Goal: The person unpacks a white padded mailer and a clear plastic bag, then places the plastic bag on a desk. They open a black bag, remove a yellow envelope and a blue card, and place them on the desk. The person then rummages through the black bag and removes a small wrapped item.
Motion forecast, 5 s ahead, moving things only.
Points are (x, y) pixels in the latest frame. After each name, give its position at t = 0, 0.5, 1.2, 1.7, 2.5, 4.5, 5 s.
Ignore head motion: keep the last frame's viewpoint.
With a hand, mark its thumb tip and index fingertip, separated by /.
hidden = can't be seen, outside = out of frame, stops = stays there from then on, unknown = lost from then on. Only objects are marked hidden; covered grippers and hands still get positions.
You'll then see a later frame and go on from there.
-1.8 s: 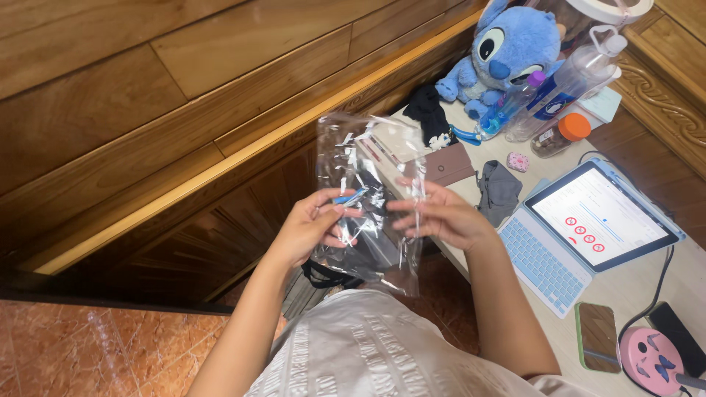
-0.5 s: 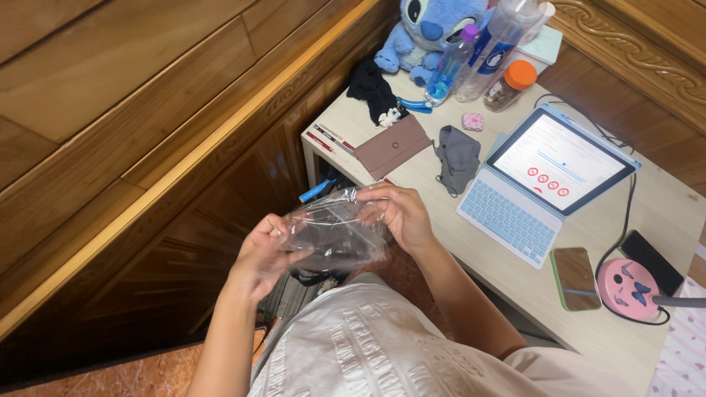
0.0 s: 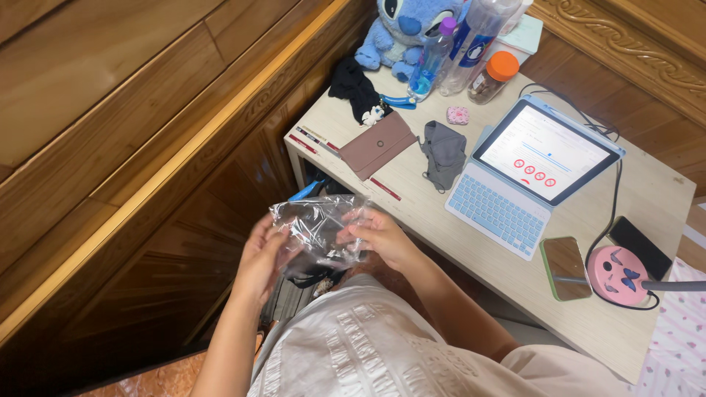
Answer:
clear plastic bag: (320, 232) (327, 226) (284, 229) (289, 214) (291, 218) hidden hidden
black cloth: (354, 87) (354, 87) (350, 72) (384, 30) (345, 92) stops
left hand: (288, 234)/(280, 213) (312, 248)/(315, 243) (279, 254)/(277, 242) (282, 231)/(282, 224) (286, 237)/(285, 230) unknown
right hand: (351, 228)/(343, 220) (374, 206)/(375, 185) (351, 97)/(367, 69) (400, 26)/(405, 18) (408, 122)/(407, 113) unknown

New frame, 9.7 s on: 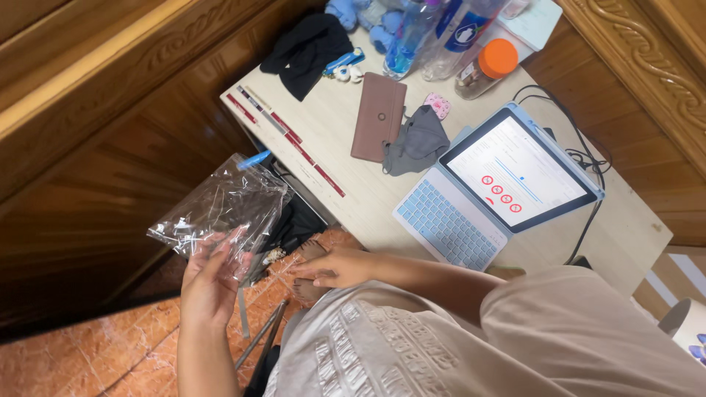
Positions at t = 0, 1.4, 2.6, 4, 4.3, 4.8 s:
clear plastic bag: (224, 217) (205, 203) (213, 201) (212, 212) stops
gray face mask: (416, 141) (416, 141) (425, 146) (362, 123) (362, 123) (344, 106)
small pink patterned case: (437, 106) (437, 106) (437, 106) (421, 106) (422, 122) (429, 124)
left hand: (225, 247)/(222, 237) (212, 239)/(205, 230) (216, 237)/(212, 223) (213, 244)/(210, 232) stops
right hand: (320, 261)/(304, 245) (353, 169)/(321, 149) (405, 149)/(407, 130) (421, 109)/(423, 104) (406, 131)/(430, 109) (349, 134)/(358, 120)

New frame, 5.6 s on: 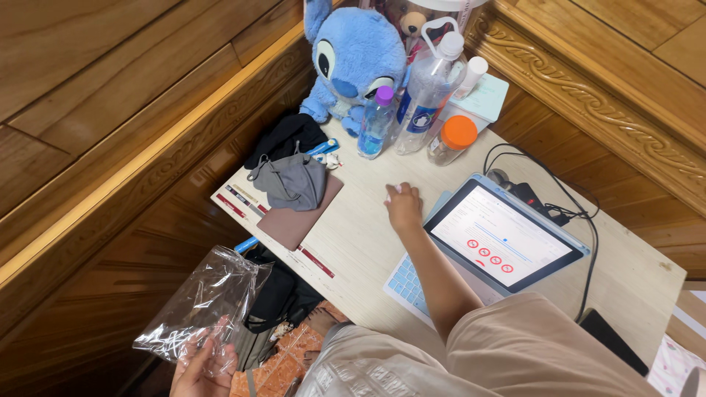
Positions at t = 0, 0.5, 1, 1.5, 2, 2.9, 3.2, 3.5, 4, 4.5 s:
clear plastic bag: (206, 309) (211, 308) (226, 310) outside (290, 313) (312, 309) (312, 303) (317, 307) (342, 321) (336, 337)
small pink patterned case: (393, 194) (448, 129) (501, 127) stops
left hand: (207, 343)/(208, 329) (212, 339)/(212, 326) (231, 342)/(228, 328) outside (272, 365)/(273, 361) (326, 301)/(327, 289) (337, 298)/(336, 291) (304, 300)/(303, 297) (318, 313)/(298, 299) (300, 328)/(292, 326)
right hand: (384, 205)/(388, 184) (437, 139)/(459, 115) (342, 223)/(337, 220) (274, 380)/(266, 366) (318, 320)/(315, 315) (332, 311)/(331, 307) (334, 306)/(333, 303) (339, 313)/(336, 307) (355, 330)/(352, 322) (351, 334)/(350, 328)

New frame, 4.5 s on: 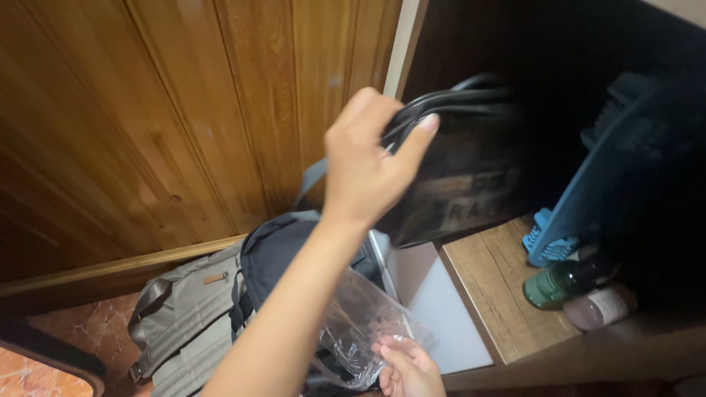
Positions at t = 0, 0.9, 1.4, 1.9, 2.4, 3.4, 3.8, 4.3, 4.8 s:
clear plastic bag: (366, 331) (314, 285) hidden outside outside stops
black translucent zip bag: (452, 165) (170, 38) (511, 124) (542, 145) (581, 131) (548, 166) (560, 150) (538, 178) (563, 169)
right hand: (385, 349)/(384, 341) (368, 340)/(370, 328) unknown

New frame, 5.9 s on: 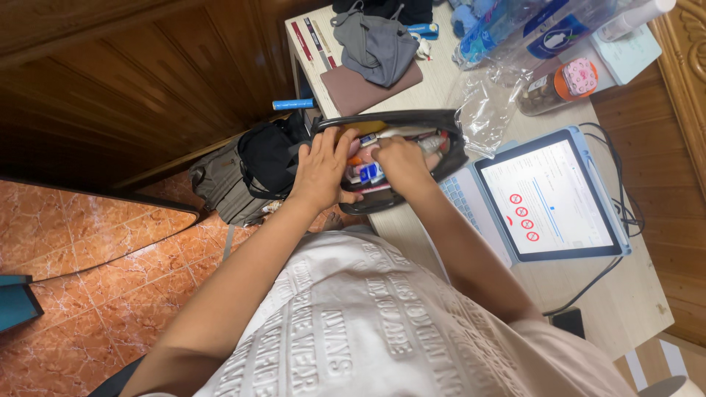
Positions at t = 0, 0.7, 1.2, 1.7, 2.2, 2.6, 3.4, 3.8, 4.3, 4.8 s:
black translucent zip bag: (388, 158) (389, 159) (391, 159) (393, 158) (392, 159) (388, 144) (391, 142) (394, 145) (412, 141) (437, 143)
yellow and white envelope: (364, 128) (364, 128) (364, 128) (364, 128) (364, 128) (363, 126) (374, 131) (374, 153) (425, 147) (457, 172)
pink oval pad: hidden (348, 152) (351, 154) (365, 155) (368, 162) (371, 170) (371, 170) (371, 170) hidden hidden
left hand: (357, 204)/(354, 131) (353, 196)/(344, 168) (353, 193)/(336, 177) (352, 187)/(347, 165) (342, 164)/(347, 128) (339, 156)/(341, 128) (343, 125)/(338, 119) (337, 126)/(331, 124) (390, 196)/(384, 98) (398, 199)/(414, 92)
right hand: (385, 160)/(380, 158) (388, 167)/(373, 148) (385, 170)/(361, 162) (370, 174)/(371, 139) (377, 174)/(391, 162) (391, 150)/(385, 118) (390, 144)/(393, 130) (409, 144)/(407, 143) (427, 168)/(426, 160) (421, 185)/(445, 163)

